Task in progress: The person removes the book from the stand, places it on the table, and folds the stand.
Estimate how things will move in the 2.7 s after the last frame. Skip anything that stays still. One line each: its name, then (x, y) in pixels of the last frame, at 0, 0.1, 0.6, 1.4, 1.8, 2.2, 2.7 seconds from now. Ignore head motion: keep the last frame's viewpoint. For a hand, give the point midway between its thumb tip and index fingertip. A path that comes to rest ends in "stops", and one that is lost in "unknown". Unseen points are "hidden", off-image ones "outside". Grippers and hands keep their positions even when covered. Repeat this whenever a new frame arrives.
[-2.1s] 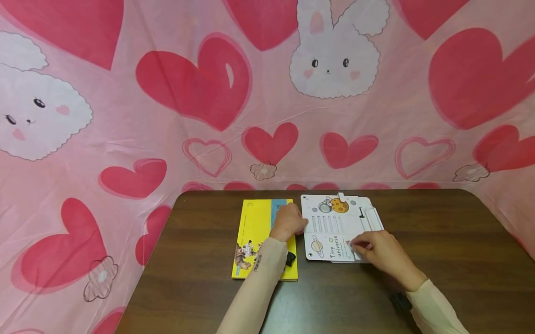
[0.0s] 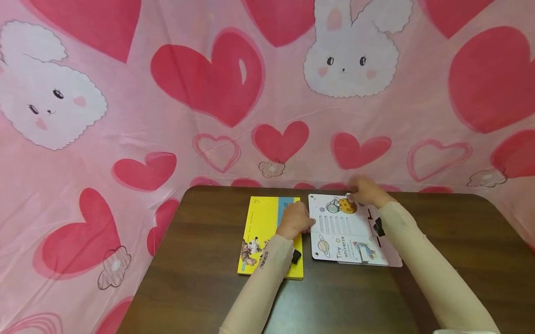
right hand: (351, 193) (351, 194) (350, 195) (389, 240) (392, 244) (385, 246) (385, 247)

